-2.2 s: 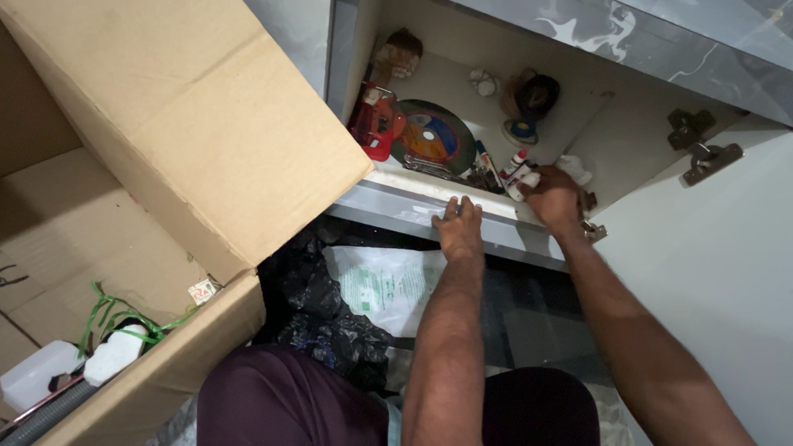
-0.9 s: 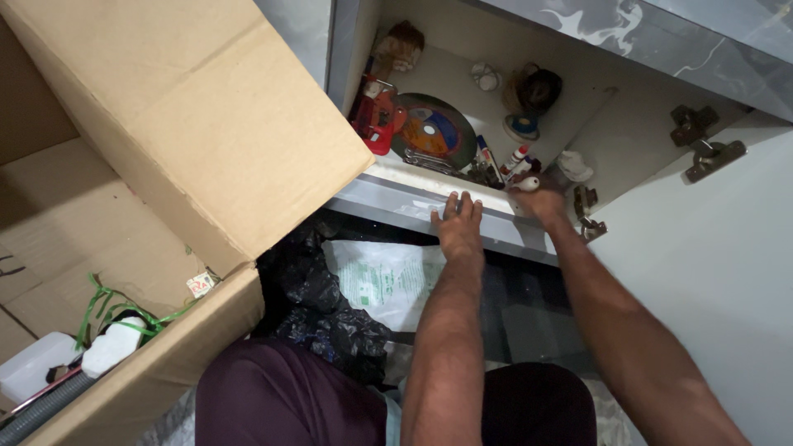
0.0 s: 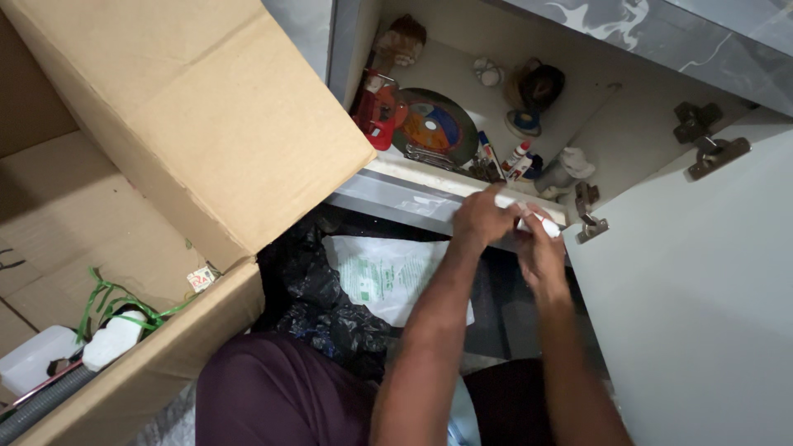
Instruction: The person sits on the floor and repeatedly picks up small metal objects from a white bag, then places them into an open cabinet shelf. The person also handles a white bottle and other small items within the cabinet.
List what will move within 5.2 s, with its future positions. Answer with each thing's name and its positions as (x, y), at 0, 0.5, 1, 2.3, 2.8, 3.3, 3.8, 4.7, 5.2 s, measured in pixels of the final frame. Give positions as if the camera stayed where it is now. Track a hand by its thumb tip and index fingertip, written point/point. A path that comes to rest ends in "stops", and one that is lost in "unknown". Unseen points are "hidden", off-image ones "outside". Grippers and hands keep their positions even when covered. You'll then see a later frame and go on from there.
white plastic bottle: (537, 219) (526, 222) (518, 218) (528, 217) (528, 217) (526, 221) (531, 221) (558, 138) (500, 215)
left hand: (518, 214)/(504, 192) (518, 223)/(514, 209) (515, 213)/(516, 198) (501, 201)/(492, 195) (504, 213)/(501, 200) (508, 216)/(508, 200) (490, 209)/(476, 192) (465, 228)/(473, 215) (499, 238)/(477, 202)
right hand: (528, 214)/(522, 206) (540, 215)/(517, 216) (526, 221)/(520, 214) (528, 227)/(538, 211) (531, 221)/(532, 208) (520, 226)/(524, 212) (526, 222)/(535, 213) (563, 142)/(574, 125) (506, 218)/(515, 198)

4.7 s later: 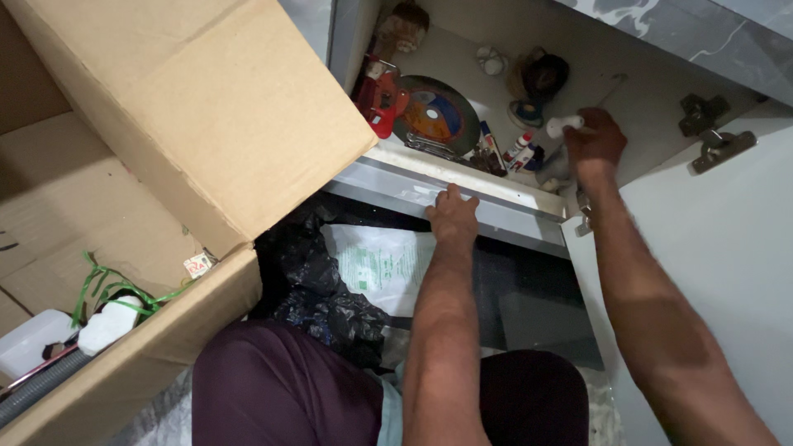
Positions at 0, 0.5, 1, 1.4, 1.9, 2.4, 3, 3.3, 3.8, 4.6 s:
white plastic bottle: (565, 125) (504, 203) (489, 201) stops
clear spray bottle with white top: (559, 167) (559, 167) (559, 167) (569, 144) (570, 136) (568, 126) (573, 114) stops
left hand: (468, 215)/(476, 203) (502, 226)/(481, 189) (491, 213)/(484, 194) stops
right hand: (570, 129)/(582, 112) (510, 206)/(520, 186) (554, 176)/(572, 161) (566, 160)/(573, 150) (570, 149)/(574, 145) (567, 141)/(570, 133) (554, 150)/(566, 129) (548, 152)/(552, 136) (539, 163)/(540, 143) (525, 165)/(540, 141)

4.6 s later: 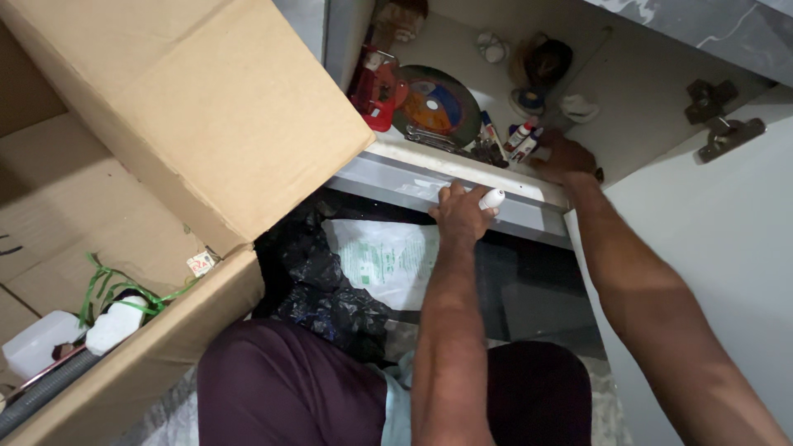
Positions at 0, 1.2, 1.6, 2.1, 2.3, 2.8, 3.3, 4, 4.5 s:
right hand: (525, 164)/(540, 140) (528, 161)/(540, 148) (530, 160)/(540, 145) (535, 164)/(530, 146) (539, 160)/(538, 148) (546, 159)/(547, 149) (533, 161)/(525, 152) (561, 148)/(572, 132) (556, 148)/(569, 140)

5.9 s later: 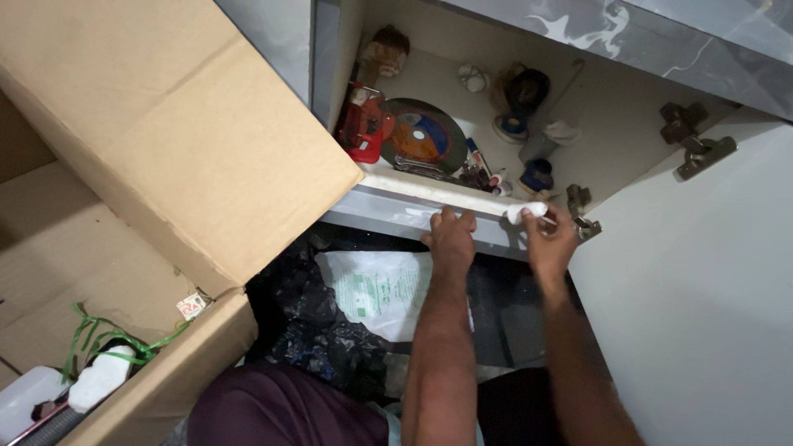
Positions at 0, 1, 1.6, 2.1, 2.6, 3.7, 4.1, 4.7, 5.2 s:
white plastic bottle: (528, 212) (546, 164) (542, 166) (547, 158) (548, 155) (544, 164) (541, 160) stops
left hand: (473, 223)/(471, 229) (473, 224)/(471, 226) (473, 225)/(473, 228) (471, 219)/(460, 219) (465, 229)/(465, 215) (461, 237)/(450, 204) (465, 238)/(450, 204) unknown
right hand: (526, 214)/(540, 204) (543, 172)/(562, 150) (540, 171)/(550, 156) (536, 176)/(530, 173) (531, 175)/(534, 168) (551, 171)/(554, 175) (544, 175)/(548, 171) (508, 194)/(501, 181) (513, 192)/(519, 174)

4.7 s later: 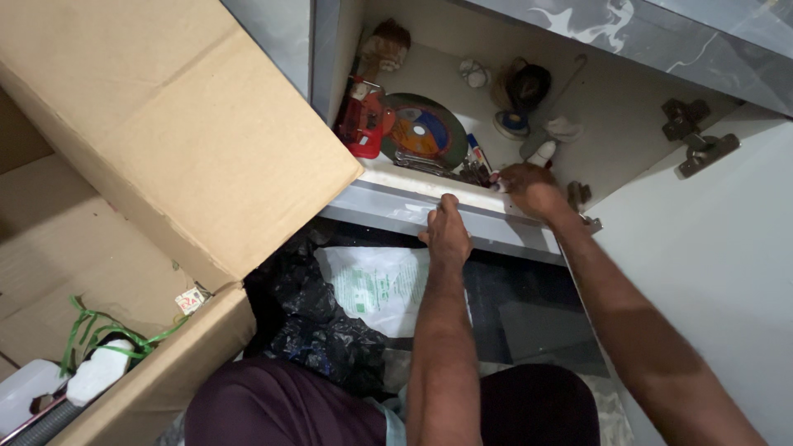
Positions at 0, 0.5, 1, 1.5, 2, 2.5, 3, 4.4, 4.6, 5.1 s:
white glue bottle with red cap: (496, 176) (496, 176) (496, 176) (496, 176) (496, 176) (496, 176) hidden (574, 186) (565, 192) (556, 193)
small white tube with dark label: (502, 183) (519, 178) (536, 185) (533, 187) (532, 186) (520, 187) stops
right hand: (509, 190)/(502, 177) (514, 188)/(520, 170) (541, 172)/(546, 169) (532, 183)/(545, 166) (536, 172)/(551, 165) (527, 177)/(549, 146) (506, 184)/(499, 174) (591, 180)/(596, 174) (581, 187)/(586, 178) (568, 182)/(575, 180)

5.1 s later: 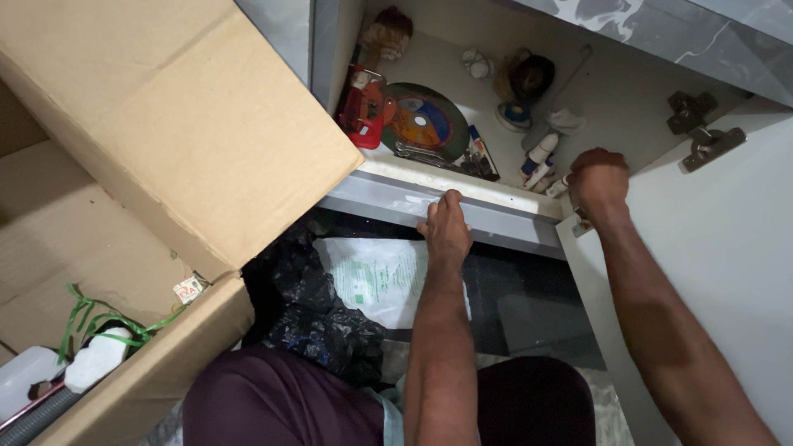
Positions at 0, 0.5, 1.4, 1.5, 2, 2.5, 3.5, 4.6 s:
small white tube with dark label: (537, 176) (537, 176) (537, 176) (537, 176) (537, 176) (508, 174) (528, 177) (539, 166)
right hand: (571, 177)/(578, 175) (566, 173)/(577, 175) (562, 174)/(569, 177) (563, 174)/(572, 179) (556, 173)/(572, 173) (503, 180)/(498, 165) (533, 180)/(527, 167) (497, 174)/(492, 164)

